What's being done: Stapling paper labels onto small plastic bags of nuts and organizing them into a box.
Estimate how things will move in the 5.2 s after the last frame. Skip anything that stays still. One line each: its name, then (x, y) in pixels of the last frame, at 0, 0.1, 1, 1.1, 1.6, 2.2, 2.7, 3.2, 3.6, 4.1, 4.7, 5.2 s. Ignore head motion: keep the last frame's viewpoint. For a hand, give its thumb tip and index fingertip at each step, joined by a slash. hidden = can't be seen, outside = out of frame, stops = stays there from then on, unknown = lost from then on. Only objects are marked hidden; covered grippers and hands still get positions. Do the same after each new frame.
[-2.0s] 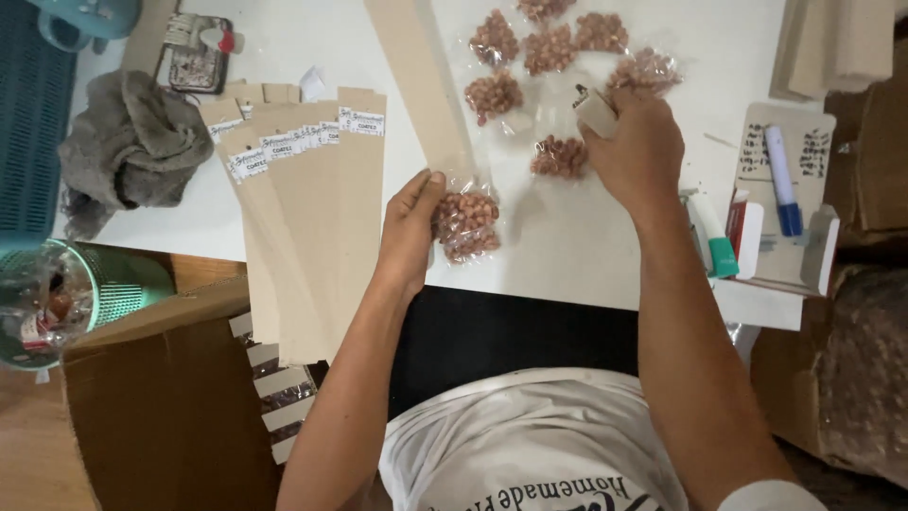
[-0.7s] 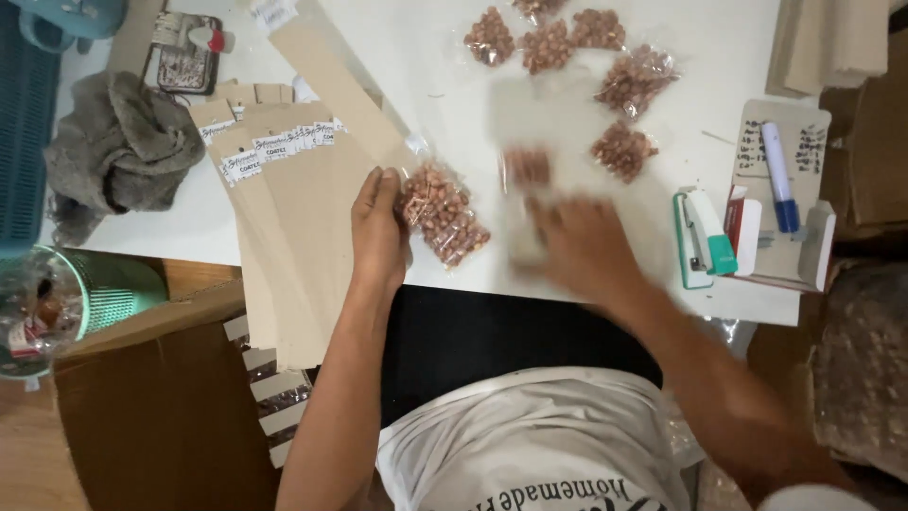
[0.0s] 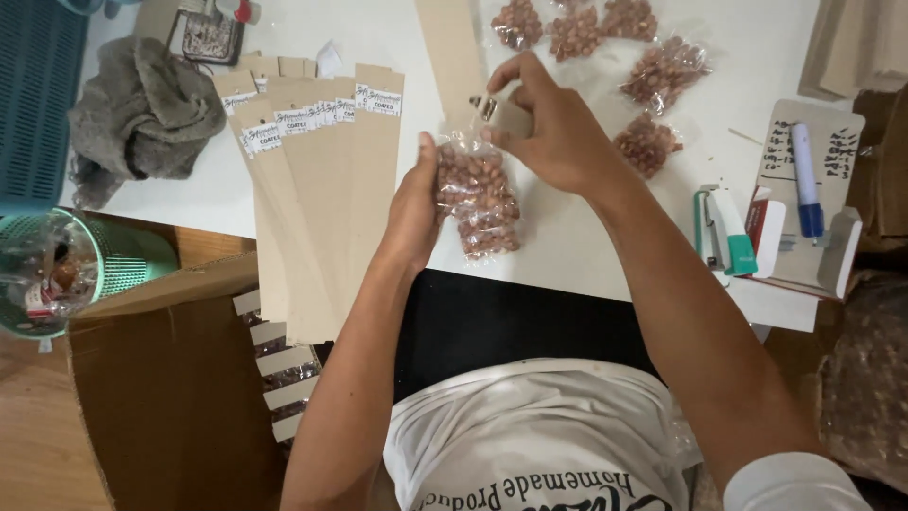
beige stapler: (504, 115) (504, 104) (598, 56) (622, 30) (499, 17) (507, 49) (498, 67) (504, 66) (724, 29) (575, 39) (613, 112) (521, 186)
labelled cardboard strip: (454, 71) (452, 73) (419, 66) (417, 66) (432, 65) (407, 72) (438, 74) (491, 83) (488, 78) (516, 85) (515, 97) (516, 83)
small bag of nuts: (490, 240) (489, 238) (490, 235) (489, 235) (488, 234) (505, 240) (504, 238) (519, 241) (534, 258) (540, 260) (545, 266) (551, 266)
small bag of nuts: (487, 216) (486, 215) (484, 213) (483, 214) (483, 211) (493, 219) (496, 218) (516, 222) (528, 236) (537, 236) (542, 243) (546, 243)
small bag of nuts: (480, 192) (481, 193) (477, 190) (476, 191) (477, 190) (481, 203) (490, 201) (505, 208) (517, 217) (527, 216) (531, 224) (535, 224)
small bag of nuts: (470, 166) (475, 168) (471, 161) (470, 161) (471, 156) (470, 182) (483, 179) (505, 186) (515, 192) (528, 192) (531, 199) (536, 201)
small bag of nuts: (573, 33) (573, 33) (569, 37) (569, 65) (479, 87) (455, 159) (475, 157) (499, 161) (516, 165) (533, 167) (534, 175) (542, 176)
small bag of nuts: (516, 24) (516, 24) (516, 24) (516, 24) (516, 24) (515, 14) (466, 137) (499, 153) (505, 145) (527, 151) stops
small bag of nuts: (655, 80) (655, 80) (655, 80) (655, 80) (655, 80) (655, 80) (655, 80) (655, 80) (662, 64) (530, 125) (525, 128) (521, 128)
small bag of nuts: (645, 145) (645, 145) (645, 145) (645, 145) (645, 145) (645, 145) (645, 145) (645, 145) (645, 145) hidden hidden (520, 101)
left hand: (435, 139)/(454, 155) (457, 147)/(466, 174) (438, 134)/(436, 131) (436, 137)/(437, 138) (439, 120)/(428, 168) (426, 131)/(422, 147) (438, 111)/(456, 137) (495, 135)/(503, 161) (484, 113)/(490, 108) (505, 102)/(509, 139) (505, 113)/(517, 114) (504, 67)/(523, 66)
right hand: (481, 135)/(497, 96) (473, 127)/(498, 83) (623, 66)/(611, 41) (560, 60)/(572, 64) (459, 24)/(470, 54) (505, 32)/(501, 26) (470, 93)/(492, 102) outside/(490, 55) (693, 39)/(704, 45) (530, 64)/(550, 63) (602, 112)/(630, 113) (507, 133)/(520, 139)

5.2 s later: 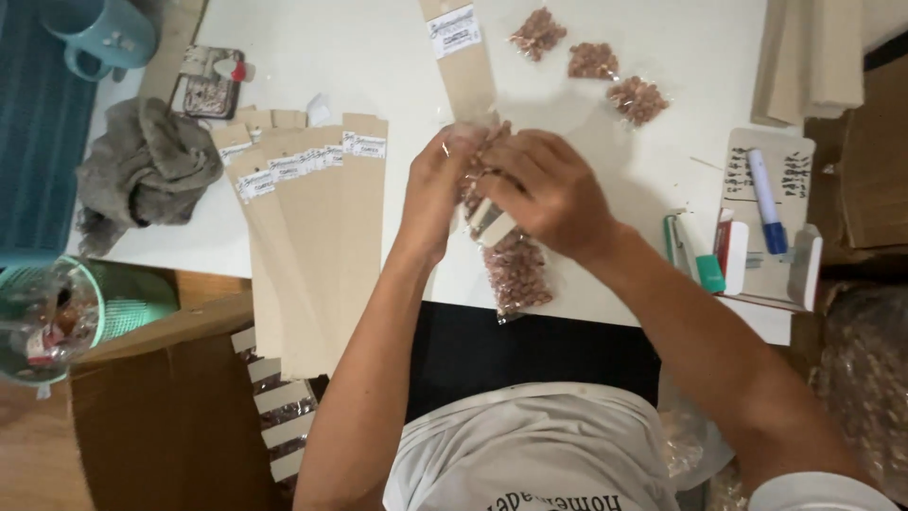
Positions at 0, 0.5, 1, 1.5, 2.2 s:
beige stapler: (491, 221) (518, 94) (572, 63) (502, 176) (534, 116)
labelled cardboard strip: (480, 131) (511, 145) (477, 156) (480, 154) (445, 185)
small bag of nuts: (484, 146) (509, 156) (475, 139) hidden hidden
small bag of nuts: (592, 61) (592, 61) (578, 30) (472, 124) hidden
left hand: (466, 119)/(486, 115) (506, 151)/(500, 176) (445, 122)/(433, 115) (453, 106)/(478, 111) (423, 199)/(449, 205)
right hand: (475, 175)/(487, 179) outside (578, 38)/(589, 53) (496, 147)/(492, 134) (537, 66)/(513, 84)

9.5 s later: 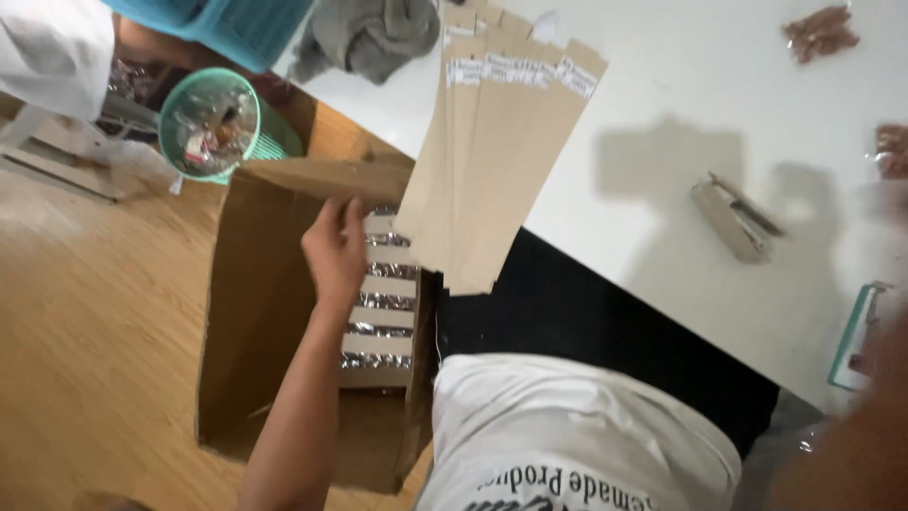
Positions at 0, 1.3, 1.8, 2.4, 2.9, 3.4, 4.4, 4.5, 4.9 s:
left hand: (358, 203)/(364, 193) outside (440, 30)/(461, 22) (399, 98)/(409, 85) (407, 97)/(413, 98) (411, 94)/(411, 87) stops
right hand: (803, 205)/(820, 209) (693, 208)/(706, 185) (689, 215)/(704, 192) stops

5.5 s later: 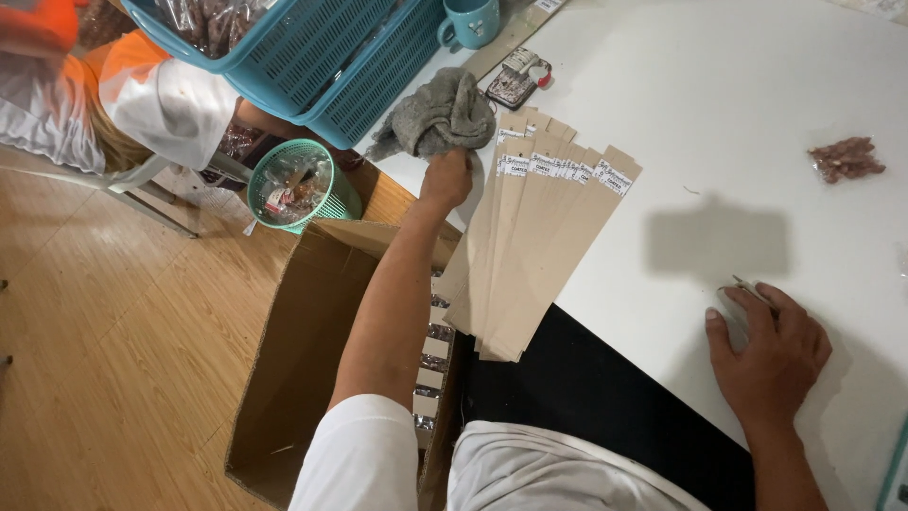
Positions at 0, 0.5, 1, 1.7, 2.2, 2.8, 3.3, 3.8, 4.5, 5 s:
pink plastic basket: hidden hidden hidden (234, 129) (234, 129) (234, 129) (234, 129) (234, 129) (234, 129) (127, 228)
heap of bagged nuts: hidden hidden hidden (234, 118) (234, 118) (234, 118) (234, 118) (234, 118) (234, 118) (134, 239)
left hand: (460, 166)/(465, 171) (459, 172)/(466, 162) (465, 174)/(468, 162) (464, 174)/(468, 168) (464, 173)/(468, 172) (466, 196)/(467, 178) (415, 252)/(415, 232) (305, 282)/(299, 271) (160, 253)/(183, 290) (91, 286)/(144, 247)

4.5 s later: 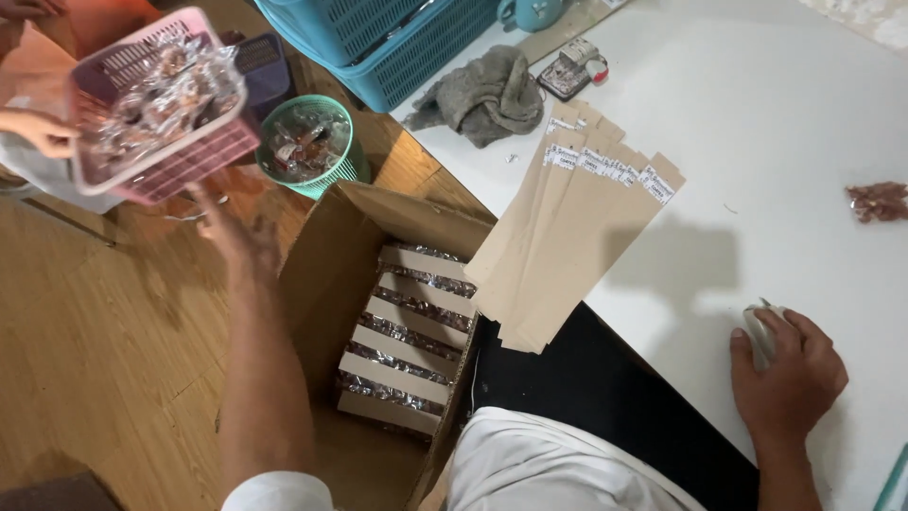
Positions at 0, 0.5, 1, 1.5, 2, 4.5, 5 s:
pink plastic basket: (160, 108) (149, 152) (162, 177) (230, 270) (321, 234) hidden hidden
heap of bagged nuts: (163, 102) (155, 165) (157, 193) (228, 281) (320, 256) hidden (780, 94)
left hand: (192, 184)/(195, 230) (113, 208)/(165, 177) (126, 263)/(137, 221) (216, 396)/(153, 408) (181, 365)/(189, 356) (681, 224)/(671, 189) (681, 223)/(671, 186)

